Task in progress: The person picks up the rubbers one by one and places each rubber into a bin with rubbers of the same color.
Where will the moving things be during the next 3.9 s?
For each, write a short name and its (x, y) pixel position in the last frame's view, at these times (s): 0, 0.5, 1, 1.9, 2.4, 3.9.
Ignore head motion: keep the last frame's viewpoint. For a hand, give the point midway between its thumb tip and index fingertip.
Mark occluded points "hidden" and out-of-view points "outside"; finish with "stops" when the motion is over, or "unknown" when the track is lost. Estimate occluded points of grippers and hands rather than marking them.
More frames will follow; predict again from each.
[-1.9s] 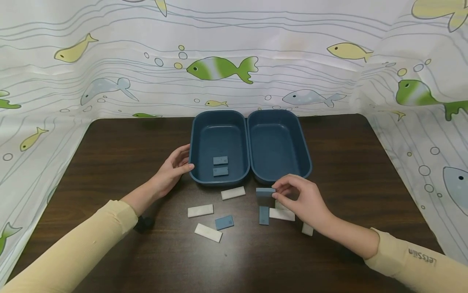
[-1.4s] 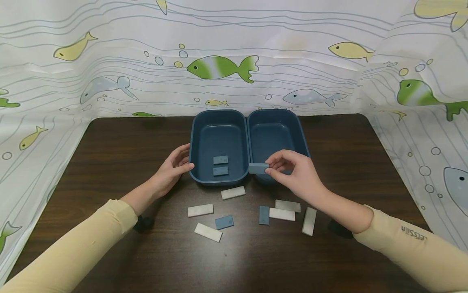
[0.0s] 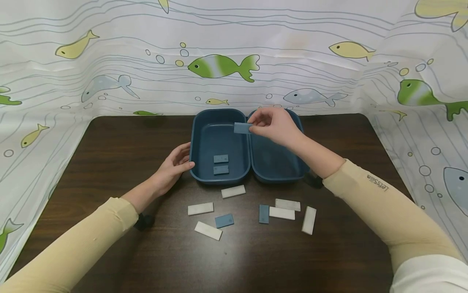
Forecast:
blue rectangular eraser: (244, 128) (232, 124) (226, 132) (220, 146) stops
right hand: (247, 126) (234, 123) (228, 130) (220, 142) (218, 144) (218, 146)

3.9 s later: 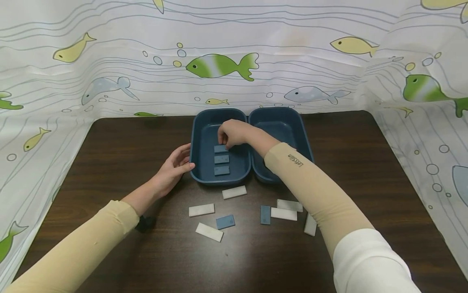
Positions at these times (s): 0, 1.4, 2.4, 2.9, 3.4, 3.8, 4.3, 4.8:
right hand: (219, 147) (214, 142) (219, 156) (235, 175) (250, 195) (254, 205) (255, 214) (258, 216)

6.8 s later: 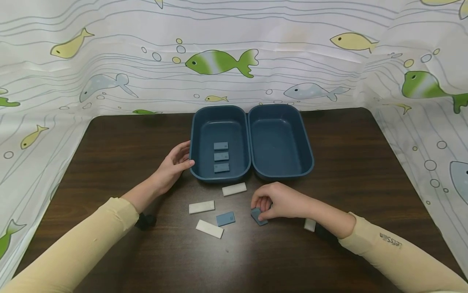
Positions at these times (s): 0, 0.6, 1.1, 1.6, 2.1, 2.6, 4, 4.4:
blue rectangular eraser: (259, 216) (253, 215) (243, 204) (238, 180) (234, 153) (232, 139) (225, 127) (222, 131)
right hand: (253, 216) (248, 216) (240, 205) (236, 181) (233, 155) (230, 140) (220, 126) (217, 130)

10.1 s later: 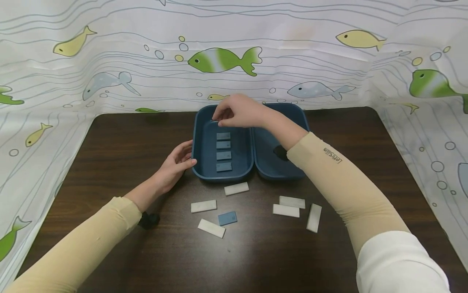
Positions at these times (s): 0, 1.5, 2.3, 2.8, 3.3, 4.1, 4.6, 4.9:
right hand: (213, 122) (217, 188) (219, 211) (221, 218) (221, 221) stops

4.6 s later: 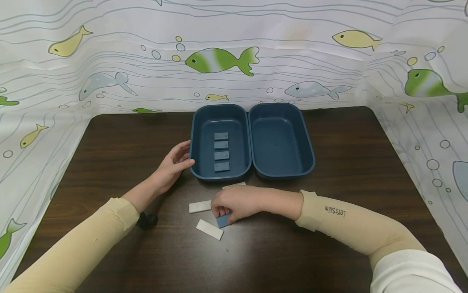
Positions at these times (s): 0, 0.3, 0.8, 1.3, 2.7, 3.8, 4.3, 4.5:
blue rectangular eraser: (225, 220) (225, 220) (224, 218) (223, 214) (217, 172) (226, 145) (224, 142) (224, 141)
right hand: (219, 222) (219, 223) (219, 220) (216, 216) (212, 174) (222, 147) (220, 142) (219, 141)

